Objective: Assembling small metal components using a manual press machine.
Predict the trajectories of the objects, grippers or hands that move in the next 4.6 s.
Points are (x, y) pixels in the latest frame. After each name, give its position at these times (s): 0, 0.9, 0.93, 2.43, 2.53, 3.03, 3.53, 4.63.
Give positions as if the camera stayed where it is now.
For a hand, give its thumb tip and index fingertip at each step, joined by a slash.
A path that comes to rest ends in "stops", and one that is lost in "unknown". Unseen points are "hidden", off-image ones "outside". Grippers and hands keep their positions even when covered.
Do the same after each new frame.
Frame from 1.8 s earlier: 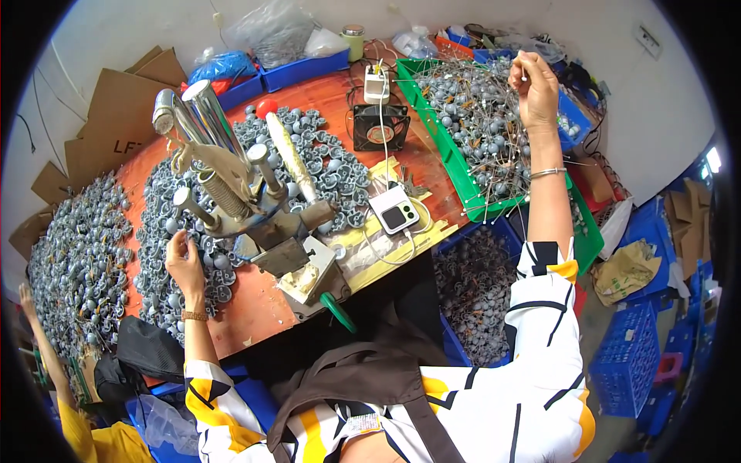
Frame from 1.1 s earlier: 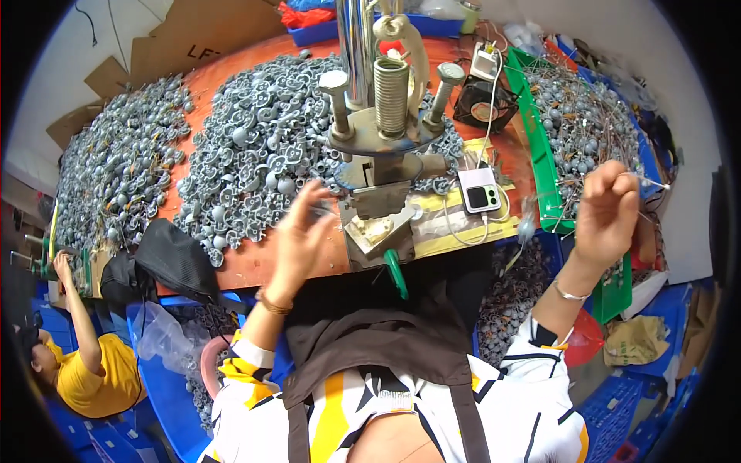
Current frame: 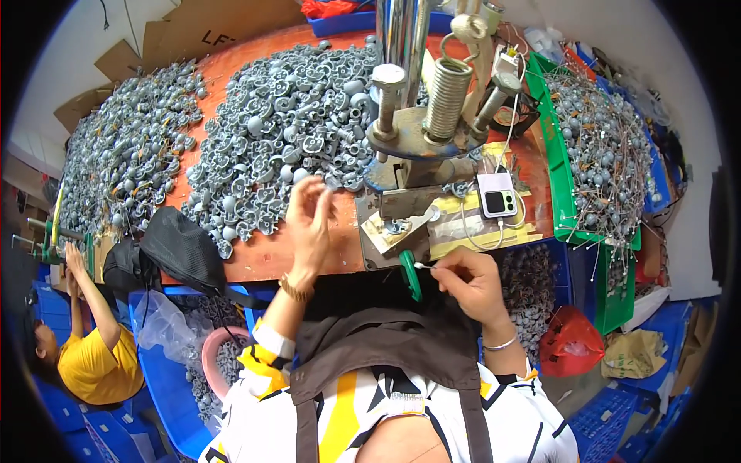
press lever with red knob: (437, 80) (437, 80) (437, 80) (437, 80) (437, 80) (477, 292) (439, 91) (439, 91)
metal wire with grey ball: (446, 270) (392, 252) (391, 253) (396, 257) (398, 256) (391, 250) (408, 319) hidden
grey plastic half shell: (395, 227) (395, 227) (395, 227) (395, 226) (398, 225) (397, 231) (404, 292) hidden
grey plastic half shell: (330, 184) (382, 250) (384, 253) (394, 222) (397, 220) (395, 228) (397, 292) hidden
left hand: (333, 191)/(332, 182) (372, 252)/(384, 241) (378, 257)/(387, 242) (386, 238)/(386, 224) (391, 237)/(391, 223) (396, 238)/(391, 221) (372, 302)/(389, 310) (256, 186)/(243, 170)
right hand: (441, 271)/(444, 272) (391, 258)/(397, 261) (393, 256)/(396, 261) (454, 185)/(447, 176) (474, 120)/(462, 107) (467, 321)/(483, 309) (524, 172)/(516, 166) (498, 234)/(498, 230)

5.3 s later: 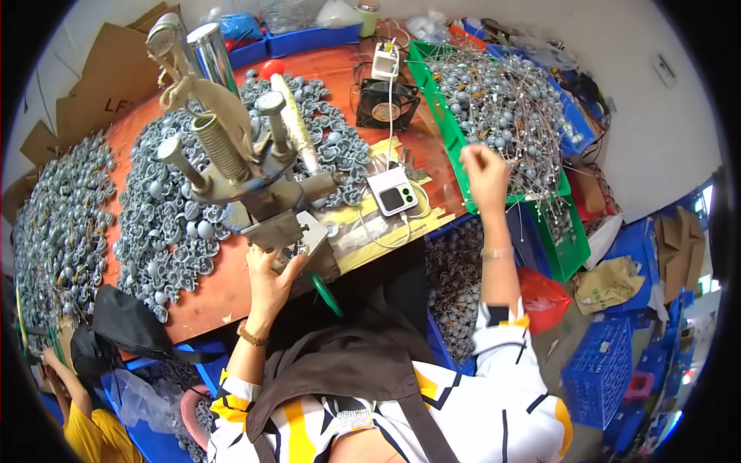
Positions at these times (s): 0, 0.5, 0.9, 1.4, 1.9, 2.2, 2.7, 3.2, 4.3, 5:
metal wire with grey ball: hidden (469, 115) (445, 171) (507, 88) (514, 56) (535, 95) (395, 240) (301, 276) (296, 279) (301, 264)
grey plastic half shell: hidden hidden hidden hidden hidden (207, 175) (208, 215) (272, 271) (291, 279) (296, 253)
left hand: (303, 258)/(287, 252) (299, 259)/(287, 244) (302, 261)/(290, 250) (300, 260)/(287, 247) (238, 227)/(226, 211) (216, 186)/(211, 175) (215, 218)/(208, 207) (273, 279)/(265, 259) (285, 281)/(271, 258) (296, 265)/(288, 251)
right hand: (465, 150)/(464, 156) (461, 110)/(467, 126) (433, 208)/(451, 216) (538, 52)/(530, 66) (562, 25)/(557, 13) (595, 69)/(593, 50) (427, 218)/(426, 220) (305, 280)/(313, 279) (313, 275)/(303, 262) (308, 269)/(304, 249)

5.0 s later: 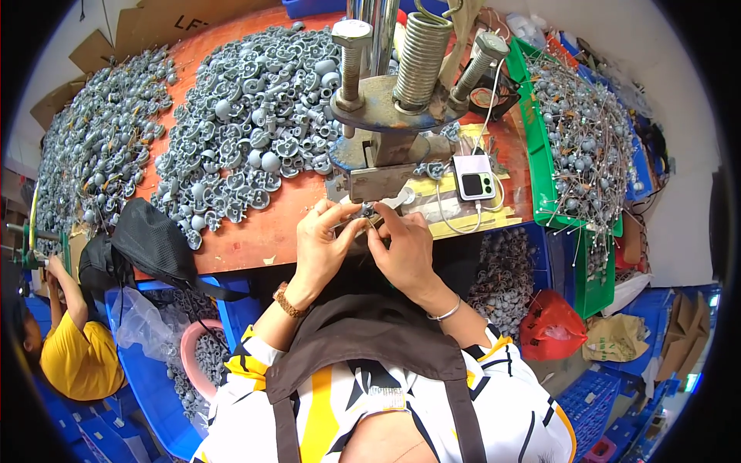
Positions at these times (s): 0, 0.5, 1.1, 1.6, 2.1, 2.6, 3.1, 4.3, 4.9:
press lever with red knob: hidden (434, 64) (497, 234) (421, 61) (421, 61) (421, 61) (421, 61) hidden hidden
metal wire with grey ball: (369, 222) (372, 225) (353, 216) (131, 126) hidden hidden hidden hidden hidden
metal wire with grey ball: hidden hidden hidden hidden (595, 90) (588, 116) (656, 96) (621, 188) (415, 254)
grey plastic half shell: (368, 213) (372, 209) (365, 211) (115, 105) hidden hidden hidden hidden hidden
grey plastic half shell: (367, 210) (370, 204) (362, 208) (116, 101) hidden hidden hidden hidden hidden
grey plastic half shell: hidden hidden hidden hidden (252, 156) (292, 152) (367, 217) stops
left hand: (363, 222)/(360, 205) (363, 220)/(365, 207) (350, 232)/(345, 233) (96, 164)/(102, 146) (254, 162)/(248, 149) (285, 161)/(286, 147) (361, 224)/(358, 215) (287, 179)/(283, 167) (277, 135)/(279, 133)
right hand: (375, 230)/(377, 208) (447, 59)/(436, 43) (468, 222)/(491, 191) (543, 77)/(542, 79) (608, 75)/(601, 81) (608, 88)/(603, 98) (670, 99)/(662, 91) (676, 165)/(663, 160) (428, 270)/(422, 270)

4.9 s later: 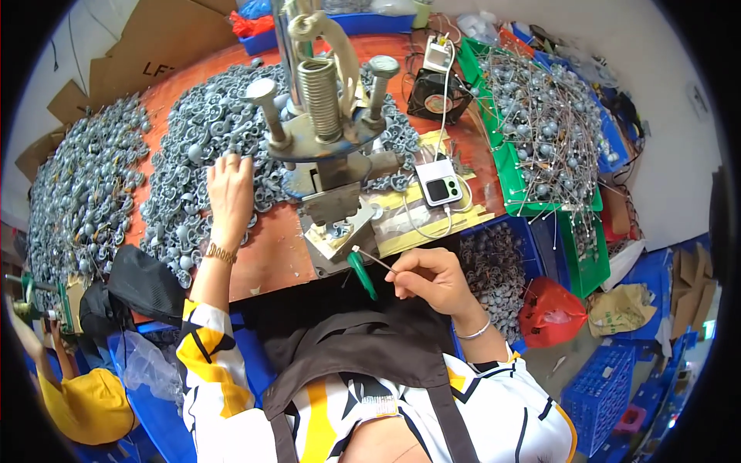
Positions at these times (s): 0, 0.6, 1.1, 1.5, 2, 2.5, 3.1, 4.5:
metal wire with grey ball: (384, 265) (352, 254) (344, 259) (374, 254) (346, 239) (345, 245) (342, 242) hidden
grey plastic half shell: (235, 160) (318, 240) (336, 256) (371, 253) (332, 237) (336, 228) (330, 228) hidden
left hand: (247, 171)/(248, 169) (307, 245)/(311, 232) (335, 261)/(340, 247) (286, 253)/(292, 237) (333, 254)/(327, 238) (333, 241)/(327, 229) (334, 243)/(326, 231) (251, 204)/(247, 188)
right hand: (399, 278)/(394, 279) (357, 260)/(370, 266) (353, 263)/(358, 267) (367, 238)/(365, 240) (342, 245)/(346, 234) (382, 183)/(385, 170) (394, 308)/(416, 293) (622, 133)/(604, 107)

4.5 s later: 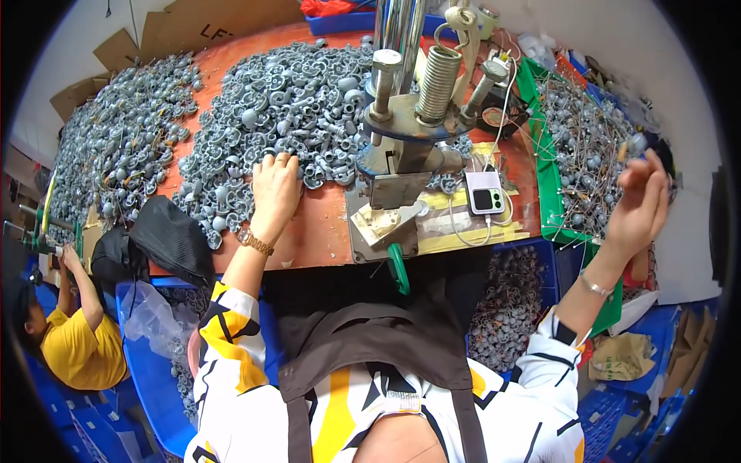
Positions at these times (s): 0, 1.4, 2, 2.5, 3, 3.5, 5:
metal wire with grey ball: (632, 153) (475, 286) (422, 264) (406, 258) (379, 245) (384, 253) (381, 230)
grey plastic half shell: (281, 159) (377, 218) stops
grey plastic half shell: hidden hidden (293, 150) (293, 164) (342, 226) (348, 229) (378, 218)
left hand: (298, 179)/(297, 162) (366, 219)/(365, 204) (307, 149)/(297, 143) (307, 164)/(300, 158) (342, 235)/(334, 214) (352, 239)/(344, 218) (374, 231)/(371, 218)
right hand: (659, 175)/(646, 148) (461, 303)/(458, 309) (431, 274)/(422, 270) (414, 263)/(419, 265) (390, 255)/(402, 265) (396, 265)/(407, 274) (387, 233)/(395, 215)

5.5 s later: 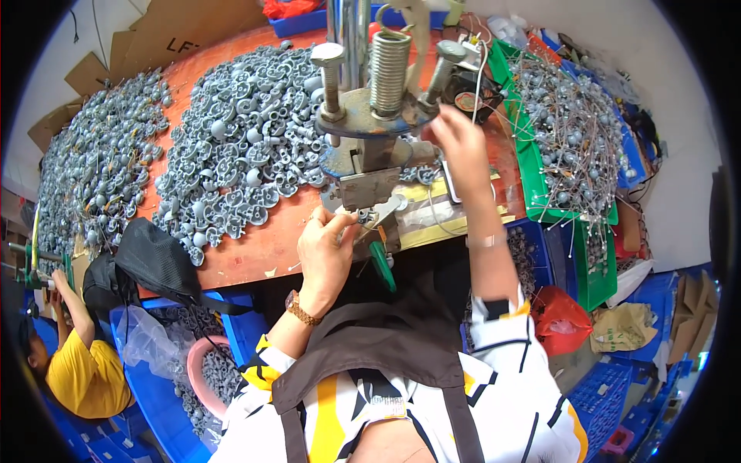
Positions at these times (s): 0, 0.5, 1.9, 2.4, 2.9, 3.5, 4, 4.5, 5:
metal wire with grey ball: hidden hidden hidden hidden hidden (522, 271) (449, 270) (410, 254) (368, 243)
grey plastic half shell: hidden hidden (241, 186) (253, 143) (244, 146) (331, 226) (361, 219) stops
grey plastic half shell: hidden hidden hidden hidden hidden hidden hidden (268, 190) (332, 229)
left hand: (359, 227)/(357, 217) (351, 230)/(349, 220) (255, 186)/(246, 175) (274, 156)/(270, 150) (269, 161)/(257, 146) (337, 230)/(326, 202) (324, 213)/(316, 189) (284, 191)/(279, 179) (327, 239)/(323, 221)
right hand: (430, 122)/(422, 108) (412, 297)/(435, 280) (628, 86)/(619, 85) unknown

